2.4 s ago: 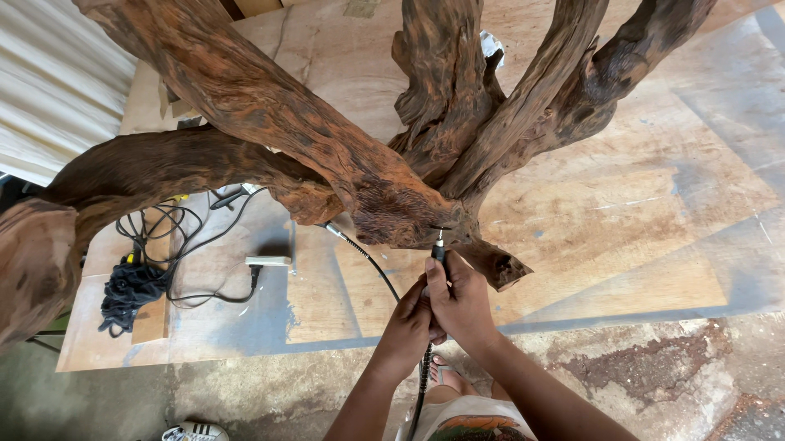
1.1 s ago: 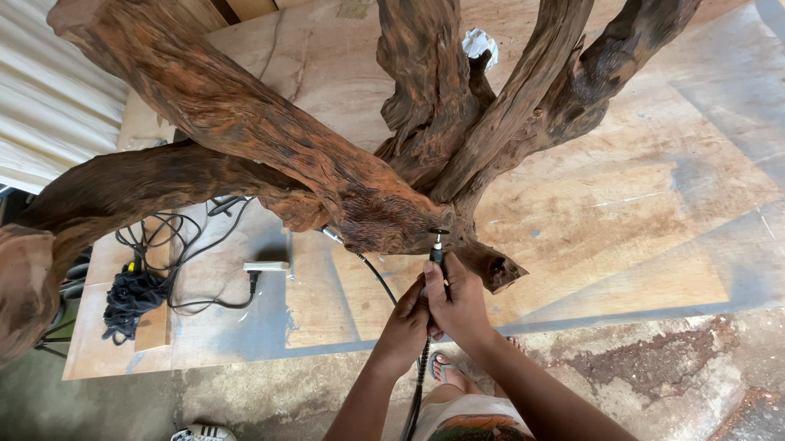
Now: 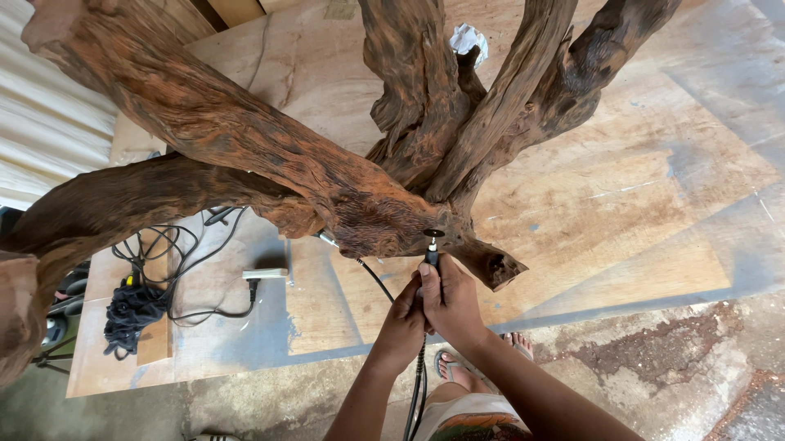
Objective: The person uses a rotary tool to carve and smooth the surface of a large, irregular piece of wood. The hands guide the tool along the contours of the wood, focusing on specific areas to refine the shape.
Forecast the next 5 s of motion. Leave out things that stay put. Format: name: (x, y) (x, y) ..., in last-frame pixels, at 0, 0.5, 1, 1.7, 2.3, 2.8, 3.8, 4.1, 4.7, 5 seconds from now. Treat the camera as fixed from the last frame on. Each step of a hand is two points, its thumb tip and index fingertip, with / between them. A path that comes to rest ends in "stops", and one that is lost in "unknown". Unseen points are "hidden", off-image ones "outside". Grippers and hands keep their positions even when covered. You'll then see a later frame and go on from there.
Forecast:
left hand: (427, 293)/(444, 273) (417, 295)/(433, 271) (424, 286)/(430, 264) (425, 286)/(430, 263) (425, 288)/(429, 263) (427, 285)/(430, 262) (425, 289)/(429, 265) (422, 288)/(427, 266) (417, 291)/(421, 268) (430, 286)/(443, 270)

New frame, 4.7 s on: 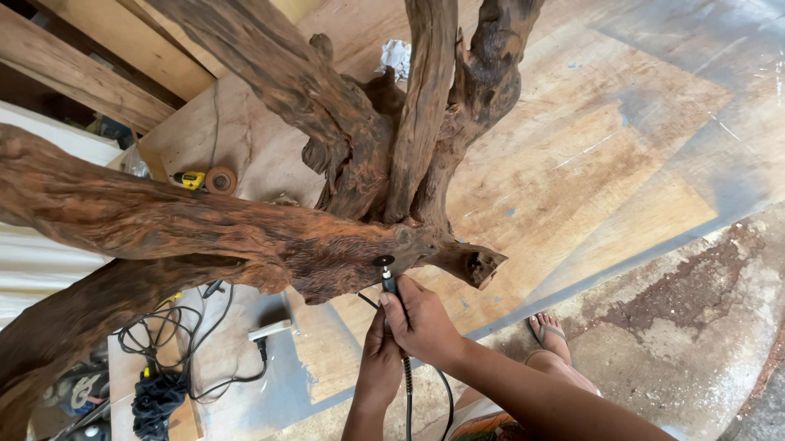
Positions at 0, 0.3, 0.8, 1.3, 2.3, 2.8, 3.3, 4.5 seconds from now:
black rotary tool handpiece with flexible shaft: (390, 289) (403, 282) (394, 286) (392, 289) (396, 288) (395, 286) (394, 287) (434, 254)
left hand: (393, 316)/(396, 291) (403, 308)/(415, 288) (395, 309)/(408, 287) (391, 314)/(399, 291) (394, 311)/(403, 286) (395, 312)/(412, 298) (393, 320)/(402, 291) (322, 313)/(292, 282)
right hand: (386, 297)/(400, 307) (398, 288)/(409, 303) (389, 293)/(401, 307) (387, 295)/(399, 309) (389, 291)/(399, 308) (389, 290)/(400, 309) (386, 293)/(403, 311) (430, 232)/(419, 254)

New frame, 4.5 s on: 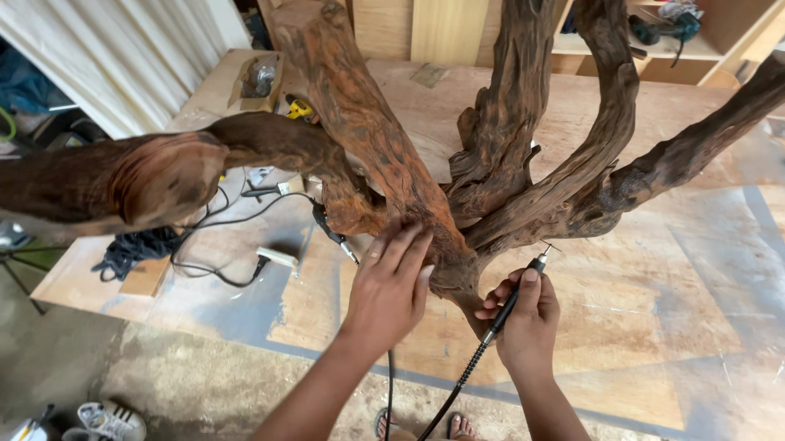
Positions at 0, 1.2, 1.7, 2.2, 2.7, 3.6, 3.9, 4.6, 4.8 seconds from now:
black rotary tool handpiece with flexible shaft: (521, 288) (553, 243) (457, 272) (451, 266) (451, 263) (454, 259) (455, 257) (449, 254) (449, 254)
left hand: (430, 266)/(430, 231) (455, 333)/(455, 315) (456, 305)/(456, 309) (447, 287)/(453, 309) (445, 283)/(442, 309) (449, 284)/(451, 307) stops
right hand: (532, 271)/(508, 280) (567, 222)/(542, 224) (461, 259)/(446, 260) (448, 259)/(445, 271) (444, 258)/(446, 275) (449, 257)/(462, 282) (450, 257)/(464, 280) (442, 254)/(455, 275) (444, 255)/(451, 273)

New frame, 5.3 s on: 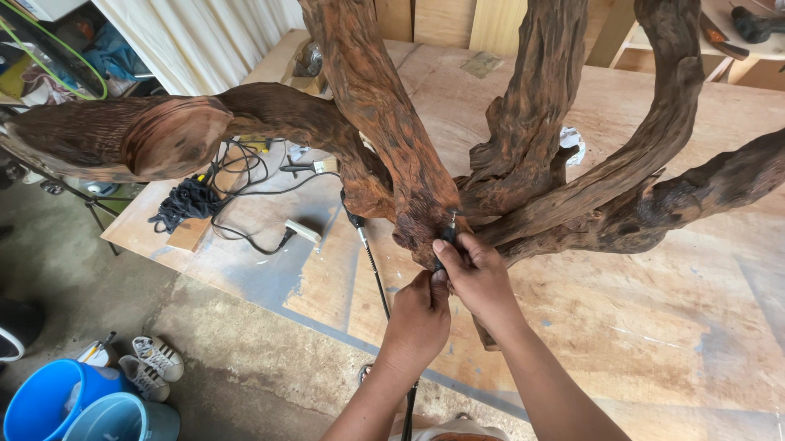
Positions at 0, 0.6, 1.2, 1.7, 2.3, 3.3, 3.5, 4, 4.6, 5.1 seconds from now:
black rotary tool handpiece with flexible shaft: (446, 243) (451, 245) (439, 238) (436, 239) (432, 239) (428, 233) (427, 231) (433, 233) (429, 233) (423, 229)
left hand: (440, 273)/(441, 298) (443, 274)/(443, 300) (423, 261)/(413, 290) (420, 267)/(413, 290) (415, 266)/(414, 293) (410, 257)/(398, 286) (409, 250)/(404, 284) (412, 260)/(403, 287) (408, 262)/(397, 287) (406, 249)/(388, 279)
right hand: (438, 245)/(458, 269) (443, 245)/(456, 270) (435, 237)/(435, 270) (430, 239)/(430, 265) (426, 237)/(430, 266) (425, 230)/(425, 261) (423, 228)/(424, 257) (429, 231)/(430, 261) (423, 232)/(423, 260) (418, 225)/(418, 254)

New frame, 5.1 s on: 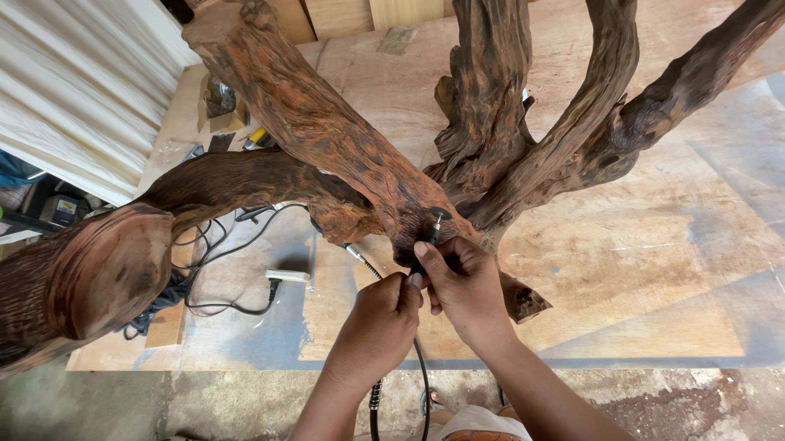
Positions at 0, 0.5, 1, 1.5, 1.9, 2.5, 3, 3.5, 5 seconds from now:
left hand: (417, 274)/(411, 313) (425, 288)/(421, 317) (414, 285)/(417, 313) (425, 282)/(430, 315) (419, 278)/(415, 319) (416, 272)/(413, 316) (414, 271)/(417, 315) (430, 282)/(436, 315) (428, 276)/(438, 313)
right hand: (420, 245)/(432, 275) (430, 249)/(444, 278) (424, 247)/(438, 275) (429, 252)/(444, 280) (424, 249)/(432, 276) (420, 244)/(428, 272) (419, 244)/(426, 271) (432, 247)/(447, 278) (425, 252)/(453, 276)

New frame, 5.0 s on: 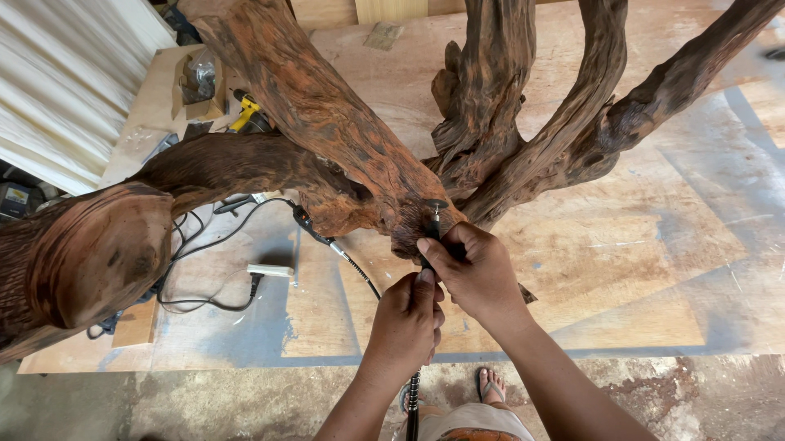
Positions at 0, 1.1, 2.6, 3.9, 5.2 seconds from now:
left hand: (428, 266)/(438, 303) (438, 273)/(448, 297) (442, 285)/(451, 303) (433, 278)/(439, 304) (426, 269)/(436, 296)
right hand: (425, 243)/(454, 267) (434, 236)/(460, 262) (441, 247)/(464, 267) (435, 241)/(456, 270) (422, 232)/(440, 259)

